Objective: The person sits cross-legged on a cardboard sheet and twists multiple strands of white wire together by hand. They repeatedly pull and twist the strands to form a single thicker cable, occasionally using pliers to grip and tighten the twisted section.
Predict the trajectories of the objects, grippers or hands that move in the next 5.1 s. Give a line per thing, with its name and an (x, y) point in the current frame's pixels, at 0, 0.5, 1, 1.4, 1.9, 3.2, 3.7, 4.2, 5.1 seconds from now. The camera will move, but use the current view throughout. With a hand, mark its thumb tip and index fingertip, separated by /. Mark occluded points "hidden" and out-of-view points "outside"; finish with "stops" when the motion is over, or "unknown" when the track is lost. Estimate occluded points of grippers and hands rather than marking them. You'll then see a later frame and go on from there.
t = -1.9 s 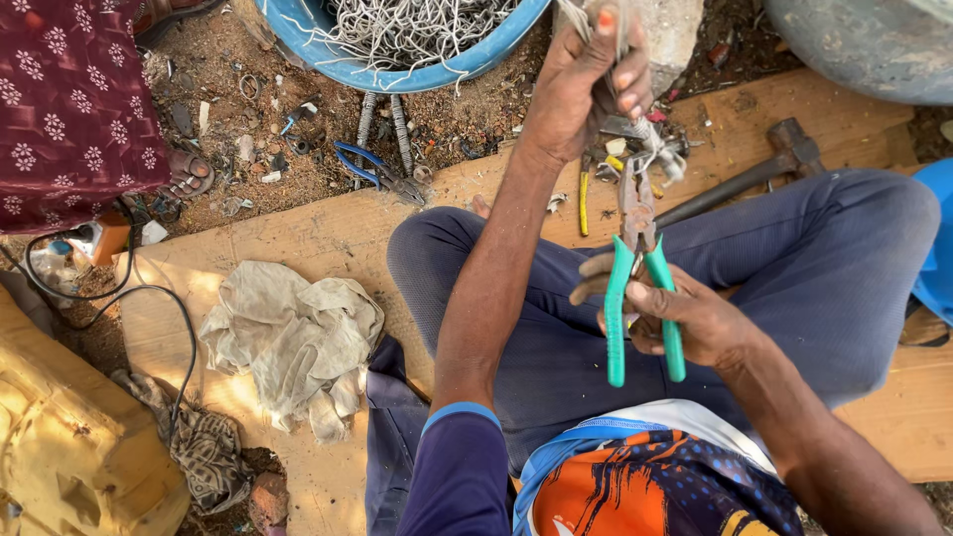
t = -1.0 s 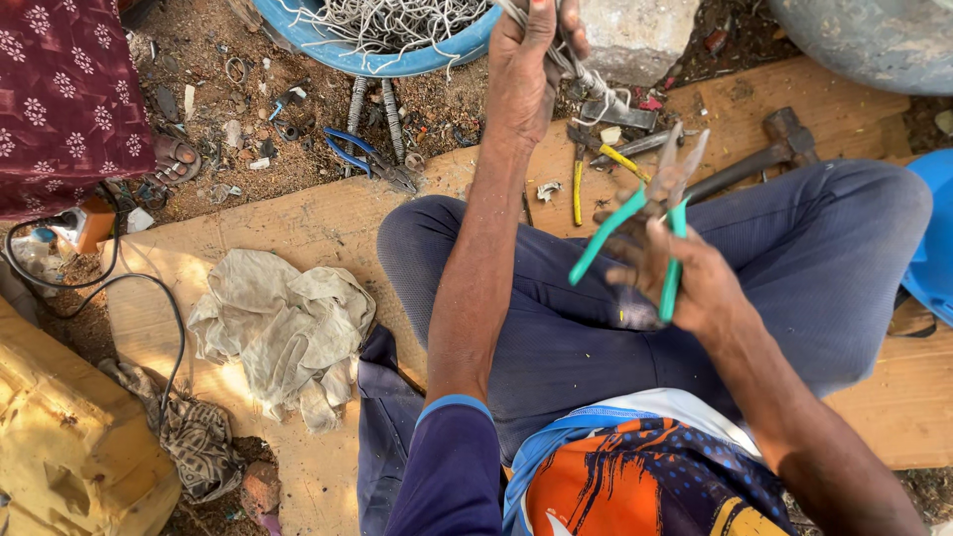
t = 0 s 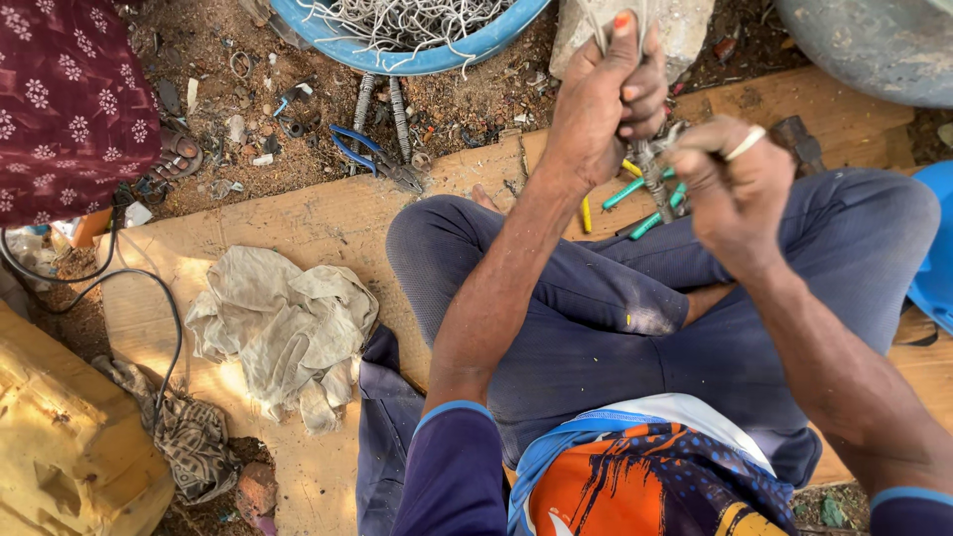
twisted white wire bundle: (628, 104) (719, 144) (728, 93) (740, 115) (772, 174) (668, 87) (785, 173) (729, 131) (646, 92)
left hand: (621, 23)/(656, 53) (725, 96)/(766, 135) (726, 138)/(696, 82) (711, 138)/(701, 143) (731, 183)/(733, 235) (652, 90)/(642, 104) (756, 183)/(739, 234) (706, 127)/(709, 199) (622, 92)/(647, 133)
right hand: (676, 150)/(680, 160) (707, 155)/(705, 155) (833, 86)/(821, 103) (822, 111)/(806, 126) (840, 75)/(808, 111) (685, 110)/(703, 110) (688, 83)/(697, 87) (649, 122)/(636, 81) (835, 100)/(770, 128)

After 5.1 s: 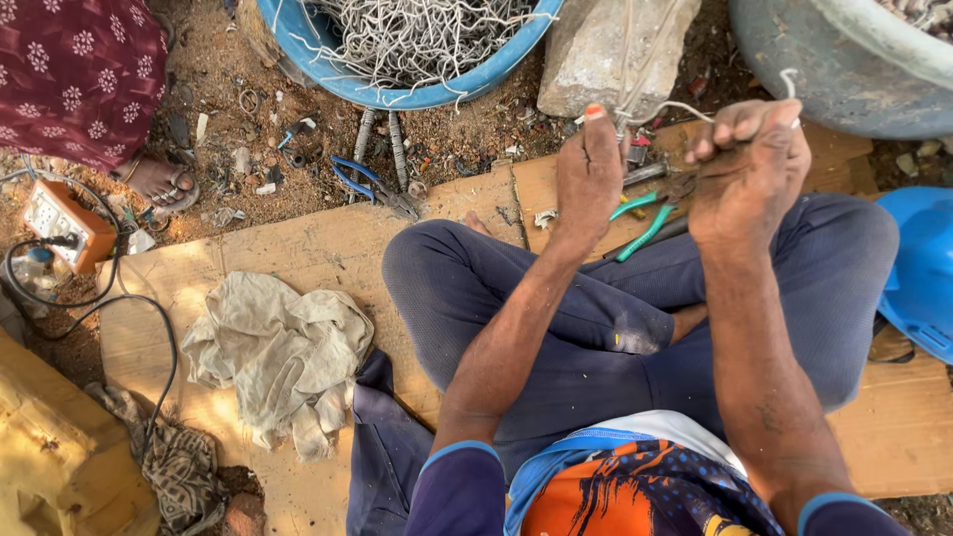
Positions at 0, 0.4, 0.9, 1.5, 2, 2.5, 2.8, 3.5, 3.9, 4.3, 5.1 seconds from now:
twisted white wire bundle: (622, 113) (701, 156) (712, 149) (715, 143) (738, 172) (737, 158) (755, 138) (719, 162) (723, 160) (655, 164) (628, 141)
left hand: (601, 114)/(626, 151) (674, 164)/(691, 214) (677, 161)/(687, 218) (672, 163)/(673, 172) (676, 128)/(710, 128) (662, 125)/(686, 117) (739, 176)/(760, 148) (706, 145)/(693, 131) (727, 175)/(721, 163) (639, 99)/(651, 85) (634, 128)/(653, 111)
right hand: (788, 117)/(734, 143) (740, 72)/(723, 105) (783, 32)/(735, 68) (790, 139)/(791, 63) (757, 175)/(732, 162) (718, 142)/(729, 152) (730, 114)/(734, 120) (701, 154)/(699, 152) (698, 154)/(691, 146) (714, 150)/(724, 132) (740, 131)/(718, 142)

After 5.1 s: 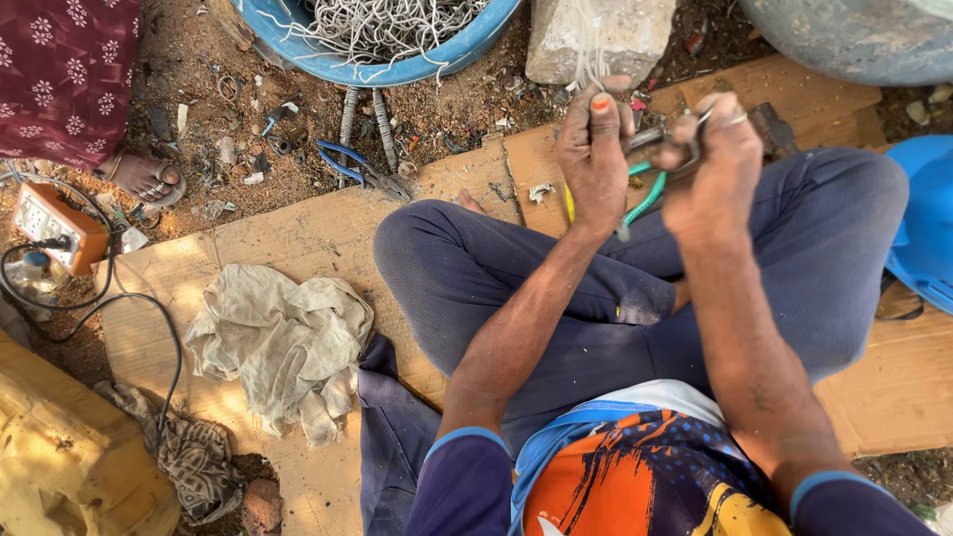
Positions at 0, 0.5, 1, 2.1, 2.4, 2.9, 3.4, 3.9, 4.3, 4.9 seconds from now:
twisted white wire bundle: (605, 119) (657, 128) (654, 165) (646, 183) stops
single bent white wire strand: hidden (546, 102) (639, 103) (707, 83) (742, 83) (673, 95) (634, 133) (628, 123) (604, 93) (670, 94)
left hand: (613, 104)/(632, 85) (571, 108)/(583, 122) (594, 94)/(615, 79) (644, 130)/(658, 97) (687, 153)/(680, 117) (595, 126)/(593, 124) (616, 150)/(610, 138) (612, 133)/(616, 147) (591, 113)/(594, 116) (621, 152)/(651, 123)
right hand: (724, 100)/(702, 113) (739, 80)/(751, 79) (736, 91)/(717, 93) (736, 112)/(717, 112) (797, 62)/(747, 80) (709, 76)/(712, 24) (650, 138)/(653, 131) (651, 101)/(650, 112) (625, 86)/(635, 59) (746, 59)/(678, 84)

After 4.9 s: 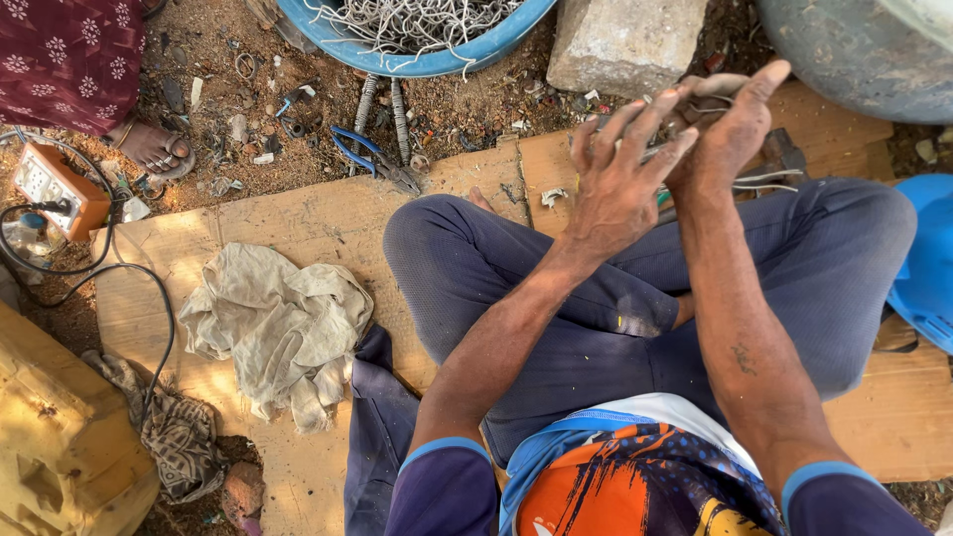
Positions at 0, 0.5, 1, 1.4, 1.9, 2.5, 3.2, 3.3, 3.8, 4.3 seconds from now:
twisted white wire bundle: (752, 182) (752, 182) (752, 182) (689, 178) (694, 153) (627, 112) (556, 114) (564, 112) (573, 118) (669, 183)
single bent white wire strand: (709, 104) (661, 93) hidden hidden hidden hidden hidden hidden hidden hidden
left hand: (654, 158)/(689, 130) (574, 136)/(591, 117) (606, 133)/(617, 115) (627, 182)/(652, 166) (648, 165)/(652, 166) (632, 96)/(643, 62) (549, 84)/(579, 89) (546, 82)/(582, 88) (564, 95)/(594, 116) (685, 139)/(696, 176)
right hand: (790, 76)/(718, 94) (795, 9)/(706, 63) (708, 3)/(687, 19) (710, 188)/(721, 173) (771, 154)/(761, 152) (695, 132)/(685, 126) (618, 179)/(625, 161) (624, 172)/(624, 155) (625, 165)/(622, 177) (615, 203)/(603, 231)

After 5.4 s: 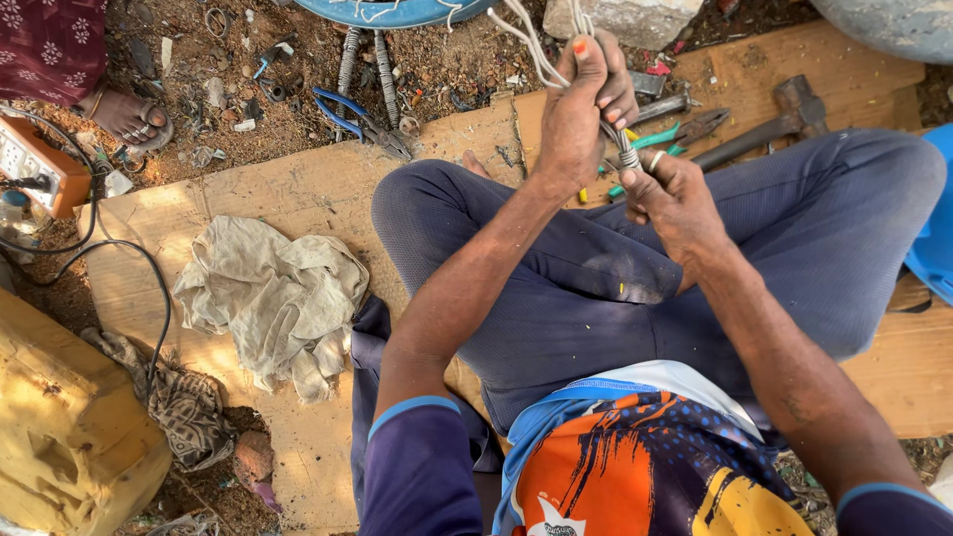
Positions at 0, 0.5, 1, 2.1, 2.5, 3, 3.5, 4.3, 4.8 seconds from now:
twisted white wire bundle: (599, 97) (639, 152) (585, 87) (705, 131) (601, 83) (619, 117) (654, 142) (600, 71) (628, 96)
left hand: (581, 48)/(613, 73) (630, 73)/(649, 123) (566, 40)/(597, 78) (740, 103)/(757, 104) (580, 38)/(613, 76) (608, 53)/(630, 99) (646, 46)/(664, 105) (606, 12)/(620, 48) (640, 40)/(673, 37)
right hand: (620, 171)/(624, 184) (673, 244)/(639, 249) (622, 216)/(647, 150) (686, 153)/(655, 158) (627, 177)/(632, 151) (639, 221)/(624, 217) (667, 253)/(645, 256) (609, 179)/(649, 124) (614, 195)/(647, 128)

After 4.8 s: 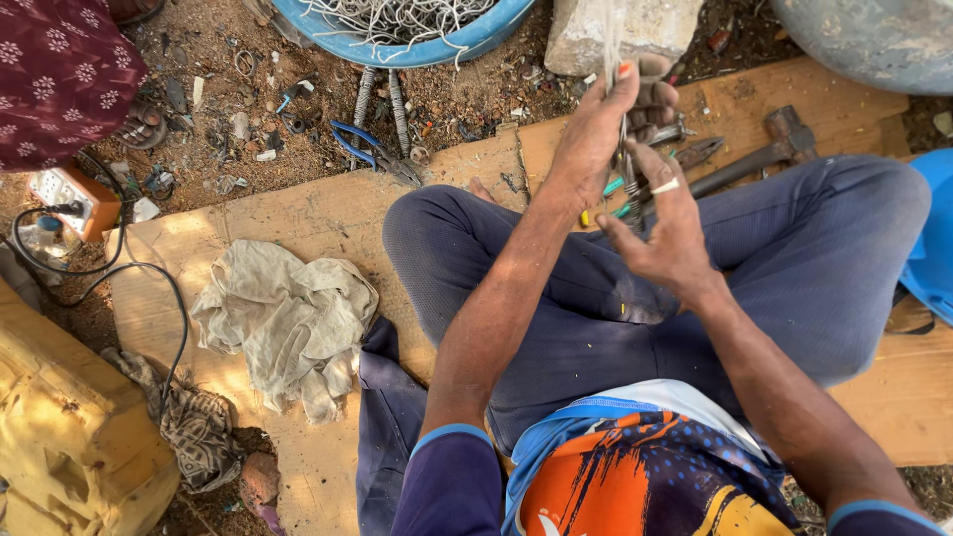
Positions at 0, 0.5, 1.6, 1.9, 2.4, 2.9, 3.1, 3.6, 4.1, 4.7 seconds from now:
twisted white wire bundle: (621, 119) (660, 117) (599, 77) (606, 91) (656, 167) (619, 146) (616, 123) (590, 113) (698, 167) (598, 124)
left hand: (630, 68)/(661, 65) (654, 145)/(678, 158) (607, 40)/(608, 56) (610, 44)/(623, 70) (671, 114)/(677, 154) (634, 89)/(658, 116) (618, 74)/(642, 74) (562, 95)/(601, 124) (686, 142)/(692, 190) (561, 119)/(624, 135)
right hand: (610, 212)/(639, 148) (684, 77)/(676, 81) (619, 182)/(641, 124) (619, 176)/(637, 145) (638, 184)/(625, 205) (679, 173)/(632, 183) (675, 169)/(645, 164) (663, 186)/(626, 184) (648, 176)/(614, 186) (650, 200)/(620, 216)

